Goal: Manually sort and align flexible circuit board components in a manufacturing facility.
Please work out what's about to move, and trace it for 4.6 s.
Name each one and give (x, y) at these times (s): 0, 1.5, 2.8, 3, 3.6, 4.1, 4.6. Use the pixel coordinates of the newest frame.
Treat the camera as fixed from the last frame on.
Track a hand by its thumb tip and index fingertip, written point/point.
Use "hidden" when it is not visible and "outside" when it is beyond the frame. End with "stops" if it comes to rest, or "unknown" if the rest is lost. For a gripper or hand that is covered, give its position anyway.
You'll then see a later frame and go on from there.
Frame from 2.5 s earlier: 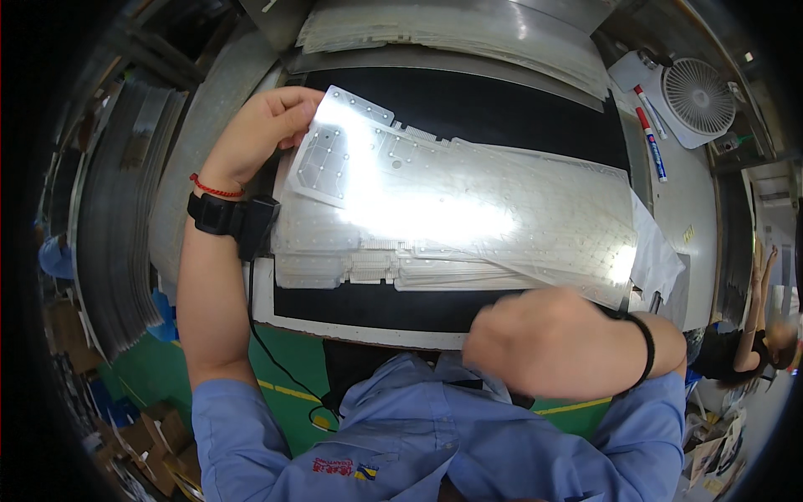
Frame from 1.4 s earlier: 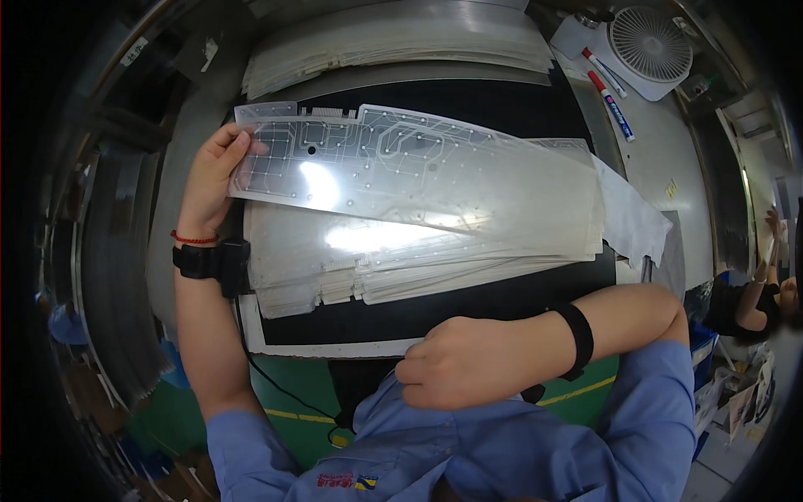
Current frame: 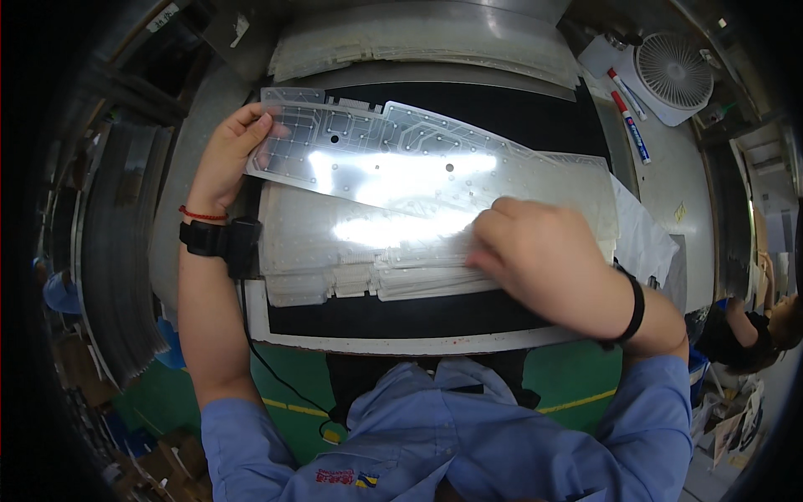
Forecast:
clear flexible circuit sheet: (433, 173) (426, 33) stops
left hand: (268, 115)/(281, 111) (263, 104)/(272, 85) (309, 193)/(320, 130) stops
right hand: (481, 257)/(495, 244) (453, 281)/(454, 262) (457, 331)/(455, 306) (460, 406)/(440, 399) (441, 249)/(445, 187) (445, 240)/(440, 198) (485, 414)/(483, 395)

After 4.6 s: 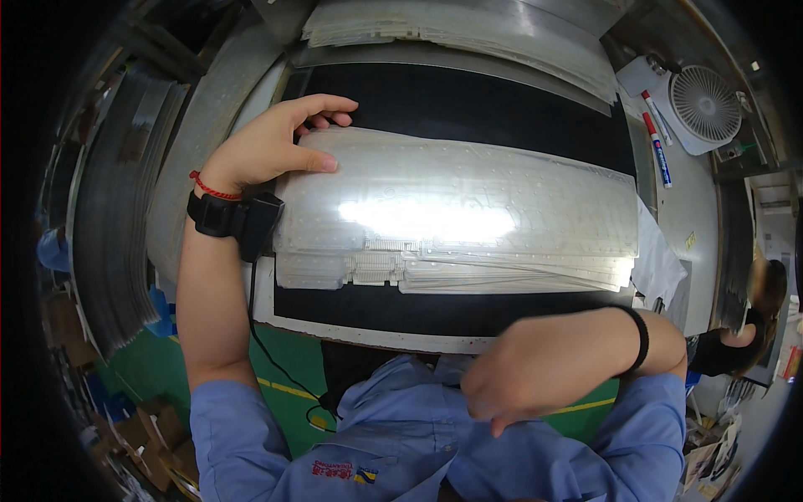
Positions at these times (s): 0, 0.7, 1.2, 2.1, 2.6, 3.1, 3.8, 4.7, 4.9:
clear flexible circuit sheet: (458, 192) (458, 189) (459, 180) (469, 151) (472, 22) stops
left hand: (334, 172)/(352, 108) (332, 156)/(351, 108) (338, 132)/(344, 102) (307, 95)/(322, 92) (285, 63)/(294, 46) (322, 119)/(338, 93) (375, 135)/(372, 131) (369, 130)/(368, 139) (371, 124)/(369, 139)
right hand: (498, 418)/(497, 399) (466, 266)/(462, 215) (470, 355)/(477, 341) (680, 126)/(667, 128) (642, 134)/(634, 128) (604, 179)/(606, 165) (603, 177)/(608, 150) stops

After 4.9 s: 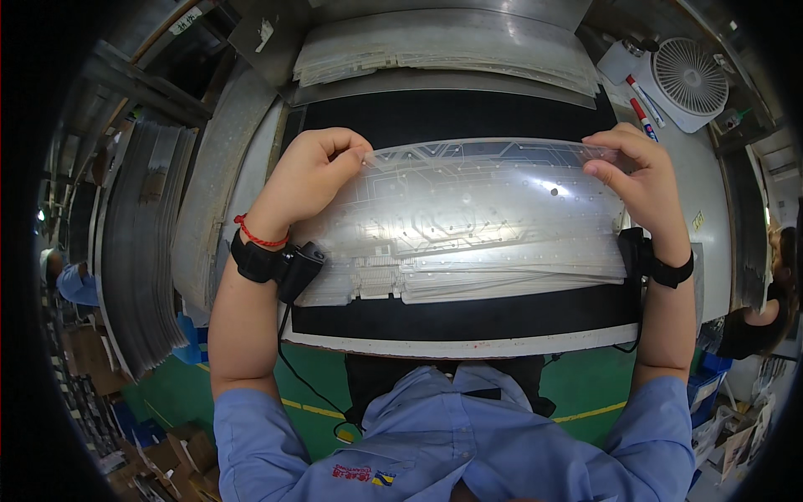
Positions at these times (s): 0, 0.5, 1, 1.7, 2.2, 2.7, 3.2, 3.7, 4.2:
clear flexible circuit sheet: (467, 193) (461, 185) (466, 149) (451, 123) (449, 41) stops
clear flexible circuit sheet: hidden hidden hidden hidden (465, 207) (473, 172) (467, 162) (473, 150) (516, 171)
left hand: (363, 154)/(363, 167) (313, 124)/(328, 133) (309, 123)/(323, 131) (286, 110)/(299, 102) (288, 108)/(303, 99) (308, 122)/(322, 115) (301, 117)/(313, 123) (313, 130)/(326, 133) (408, 243)/(431, 183)
right hand: (589, 170)/(588, 143) (595, 157)/(596, 139) (602, 144)/(601, 131) (639, 116)/(625, 118) (613, 177)/(611, 168) (622, 142)/(615, 149) (621, 141)/(611, 145) (628, 135)/(616, 136) (623, 135)/(606, 133)

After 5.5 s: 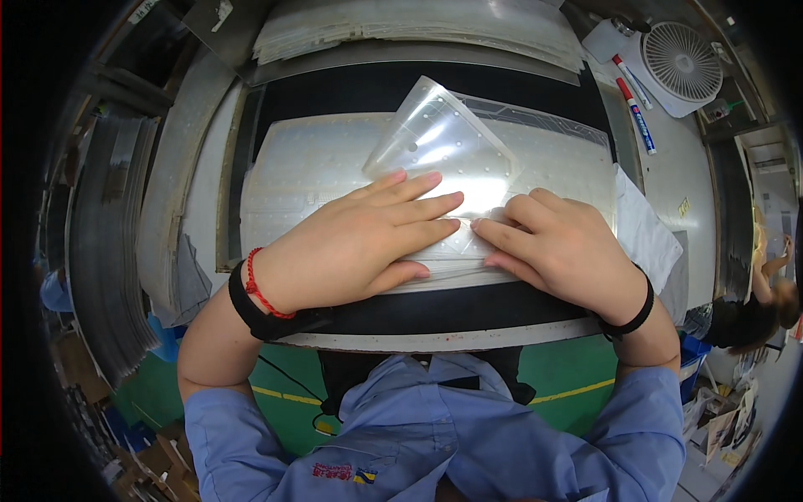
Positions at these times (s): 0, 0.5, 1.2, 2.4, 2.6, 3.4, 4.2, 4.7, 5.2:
clear flexible circuit sheet: (470, 151) (471, 151) (471, 150) (449, 122) (449, 122) (462, 123) (438, 119) (429, 92) (438, 93)
right hand: (498, 264)/(493, 232) (502, 264)/(498, 233) (498, 279)/(482, 220) (640, 112)/(640, 104) (620, 119)/(615, 109) (602, 131)/(597, 126) (628, 110)/(619, 105) (634, 108)/(621, 103) (617, 118)/(606, 107)

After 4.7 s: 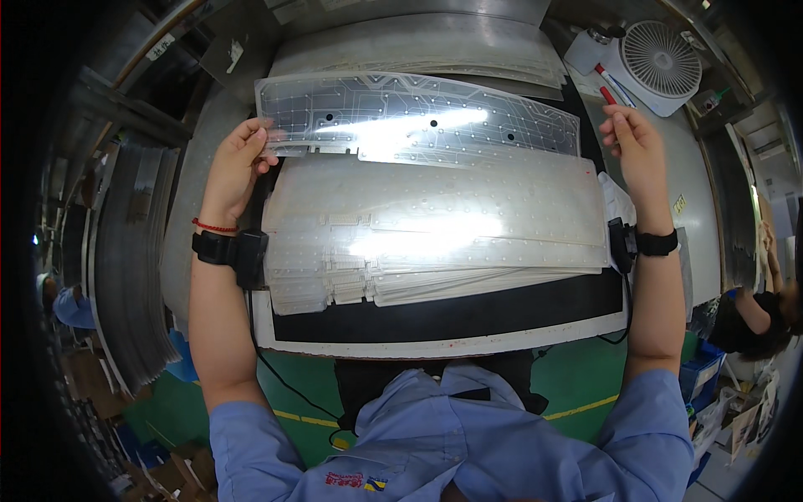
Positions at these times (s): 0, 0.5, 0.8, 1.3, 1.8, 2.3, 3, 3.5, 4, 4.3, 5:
clear flexible circuit sheet: (427, 120) (431, 122) (422, 160) (422, 163) (421, 163) (432, 133) (421, 42) stops
clear flexible circuit sheet: hidden hidden hidden hidden hidden hidden (440, 190) (443, 187) (446, 184) (446, 186) (448, 173)
left hand: (262, 129)/(273, 123) (256, 128)/(270, 126) (303, 153)/(310, 138) (385, 201)/(392, 176) (370, 185)/(370, 168) (241, 118)/(263, 115) (239, 114)/(252, 103) (256, 120)/(270, 114) (356, 194)/(364, 167) (366, 206)/(373, 179) (245, 123)/(254, 122)
right hand: (614, 113)/(602, 110) (598, 125)/(587, 117) (577, 140)/(568, 132) (573, 144)/(563, 139) (573, 145)/(562, 139) (596, 125)/(586, 115) (592, 123)/(581, 120) (577, 144)/(572, 147) (571, 153)/(564, 141) (571, 153)/(563, 140) (585, 138)/(575, 127)

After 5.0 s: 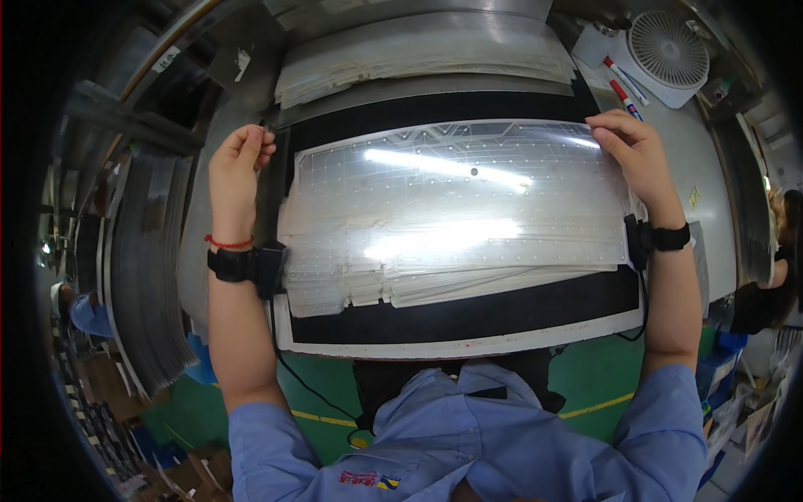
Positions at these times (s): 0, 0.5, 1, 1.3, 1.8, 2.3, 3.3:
clear flexible circuit sheet: (462, 173) (456, 161) (454, 162) (454, 154) (445, 146) stops
left hand: (256, 130)/(265, 130) (284, 134)/(302, 137) (276, 131)/(293, 135) (290, 141)/(304, 144) (276, 136)/(286, 136) stops
right hand: (596, 133)/(586, 122) (600, 123)/(588, 115) (598, 125)/(588, 117) (601, 120)/(590, 113) (600, 130)/(591, 111) (601, 134)/(594, 118) (608, 120)/(596, 107)

